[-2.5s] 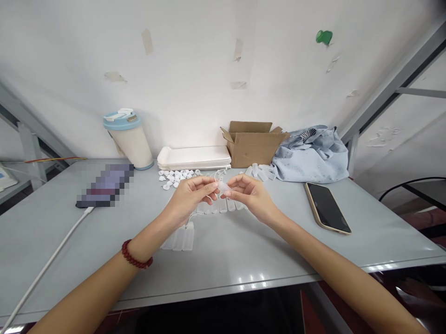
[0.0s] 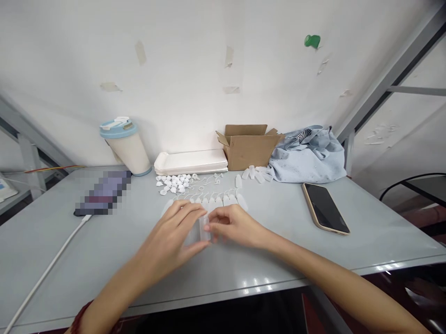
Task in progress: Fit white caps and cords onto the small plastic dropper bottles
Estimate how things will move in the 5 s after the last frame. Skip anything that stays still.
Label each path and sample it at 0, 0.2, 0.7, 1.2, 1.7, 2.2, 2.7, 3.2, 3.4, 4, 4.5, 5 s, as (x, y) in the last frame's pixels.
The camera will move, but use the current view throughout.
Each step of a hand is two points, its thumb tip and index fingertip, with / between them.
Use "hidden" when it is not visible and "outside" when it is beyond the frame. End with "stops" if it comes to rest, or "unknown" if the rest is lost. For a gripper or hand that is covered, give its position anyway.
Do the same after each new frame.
small translucent dropper bottle: (205, 229) (195, 245) stops
white cap with cord: (205, 215) hidden hidden hidden (195, 229) (195, 229) (195, 229) (195, 229) (195, 229) (195, 229) (195, 229) hidden
small translucent dropper bottle: (238, 182) (238, 182) (238, 182) (238, 182) (238, 182) (240, 182) (238, 184) (234, 185) (220, 193) stops
white cap with cord: hidden hidden hidden hidden hidden (201, 189) (199, 176) (203, 182) (209, 185) (215, 187) (218, 184) (220, 182)
left hand: (208, 237)/(209, 216) (198, 255)/(199, 230) (195, 252)/(197, 230) (194, 253)/(198, 232) (198, 205)/(199, 198) (194, 190)/(204, 193) (198, 179)/(203, 178) (207, 183)/(207, 183) (210, 186)/(211, 187) (213, 191)/(220, 189) (214, 192)/(221, 191) (225, 202)/(226, 183)
right hand: (202, 229)/(205, 230) (200, 249)/(198, 244) (200, 252)/(196, 243) (199, 252)/(196, 243) (211, 215)/(209, 216) (241, 181)/(238, 177) (238, 182)/(236, 181) (232, 184)/(233, 183) (220, 199)/(221, 199) (220, 199)/(220, 188) (221, 197)/(219, 184) (225, 192)/(216, 186)

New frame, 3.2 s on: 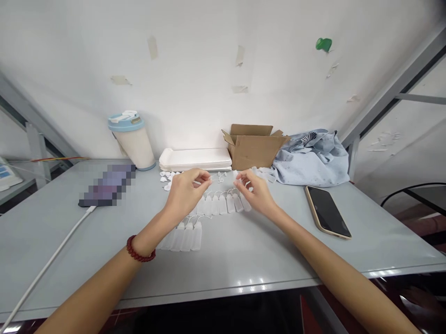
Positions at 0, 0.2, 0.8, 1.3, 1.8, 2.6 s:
small translucent dropper bottle: (238, 184) (224, 191) (225, 190) (226, 190) (226, 191) (219, 216)
white cap with cord: (208, 179) (214, 183) (220, 184) (223, 181) (226, 180) (219, 204)
left hand: (212, 180)/(211, 181) (215, 183)/(216, 184) (218, 188)/(225, 186) (219, 190)/(226, 189) (230, 200)/(232, 181) (219, 224)/(229, 206)
right hand: (236, 182)/(236, 182) (224, 196)/(225, 196) (224, 197)/(225, 186) (225, 195)/(224, 182) (230, 190)/(221, 184) (223, 209)/(223, 219)

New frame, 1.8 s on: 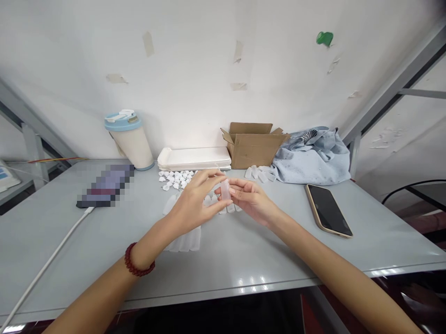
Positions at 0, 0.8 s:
small translucent dropper bottle: (225, 191) (218, 217)
white cap with cord: (224, 179) (218, 204)
left hand: (229, 200)/(231, 180) (218, 224)/(228, 206)
right hand: (229, 189)/(220, 183) (222, 208)/(222, 219)

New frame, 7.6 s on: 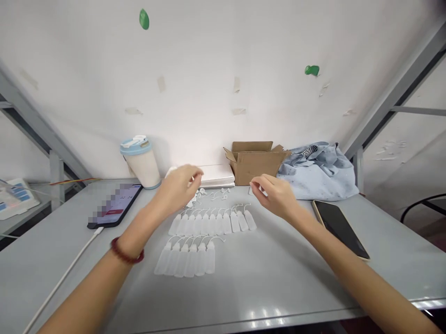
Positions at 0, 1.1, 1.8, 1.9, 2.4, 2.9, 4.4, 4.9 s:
small translucent dropper bottle: hidden (254, 190) (233, 211) (233, 212) (237, 216) (237, 216) (230, 242) (223, 275)
white cap with cord: hidden (190, 186) (221, 206) (222, 207) (229, 211) (229, 209) (229, 229) (225, 259)
right hand: (256, 189)/(253, 189) (255, 198)/(247, 194) (239, 220)/(238, 215) (238, 220)/(238, 216) (236, 221)/(235, 214) (235, 221)/(231, 210) (228, 233)/(225, 236) (231, 266)/(234, 270)

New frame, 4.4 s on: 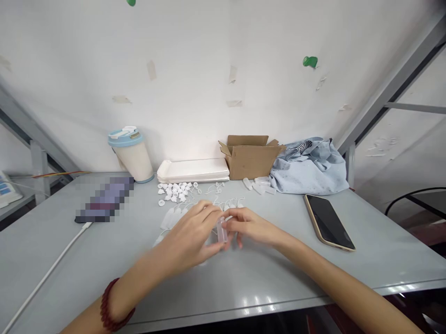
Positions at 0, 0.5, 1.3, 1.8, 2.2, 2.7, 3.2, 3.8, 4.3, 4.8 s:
small translucent dropper bottle: (222, 233) (215, 264) (212, 259) (211, 258) (212, 254) hidden hidden hidden hidden hidden
white cap with cord: (222, 220) (217, 248) hidden hidden hidden hidden hidden hidden hidden hidden
small translucent dropper bottle: hidden (247, 184) (247, 184) (247, 184) (247, 184) (247, 183) (247, 182) (240, 198) (227, 205) (229, 206)
white cap with cord: hidden hidden hidden hidden hidden hidden (193, 187) (210, 198) (221, 201) (225, 200)
left hand: (220, 237)/(228, 224) (212, 272)/(225, 261) (210, 265)/(221, 255) (210, 263)/(219, 248) (212, 260)/(221, 242) (195, 189)/(202, 191) (188, 191)/(197, 182) (211, 198)/(213, 195) (216, 204)/(224, 203) (220, 209)/(231, 208)
right hand: (220, 224)/(218, 227) (223, 255)/(226, 259) (229, 262)/(233, 261) (225, 259)/(223, 254) (226, 247)/(222, 245) (250, 189)/(241, 182) (246, 193)/(243, 188) (238, 198)/(233, 195) (228, 212)/(220, 198) (228, 213)/(223, 197)

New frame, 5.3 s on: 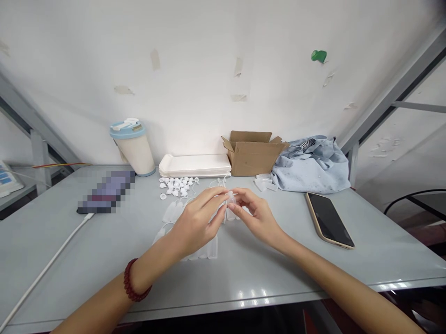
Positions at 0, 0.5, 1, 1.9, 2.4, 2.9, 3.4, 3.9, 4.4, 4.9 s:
small translucent dropper bottle: (232, 199) (232, 200) (231, 208) (227, 245) (226, 244) hidden hidden hidden hidden hidden
small translucent dropper bottle: hidden hidden hidden hidden hidden hidden (258, 182) (247, 186) (231, 204) (232, 204)
white cap with cord: hidden hidden hidden hidden hidden hidden hidden (201, 186) (220, 198) (222, 198)
left hand: (222, 206)/(234, 200) (222, 207)/(235, 197) (231, 218)/(237, 198) (222, 262)/(223, 244) (221, 260)/(221, 243) (197, 189)/(198, 191) (197, 179)/(198, 185) (209, 183)/(204, 182) (224, 196)/(223, 202) (223, 199)/(226, 209)
right hand: (230, 204)/(227, 192) (232, 202)/(230, 193) (233, 200)/(225, 196) (230, 248)/(237, 256) (230, 247)/(233, 253) (253, 187)/(252, 193) (260, 186)/(257, 181) (247, 190)/(244, 183) (232, 210)/(225, 201) (231, 210)/(226, 200)

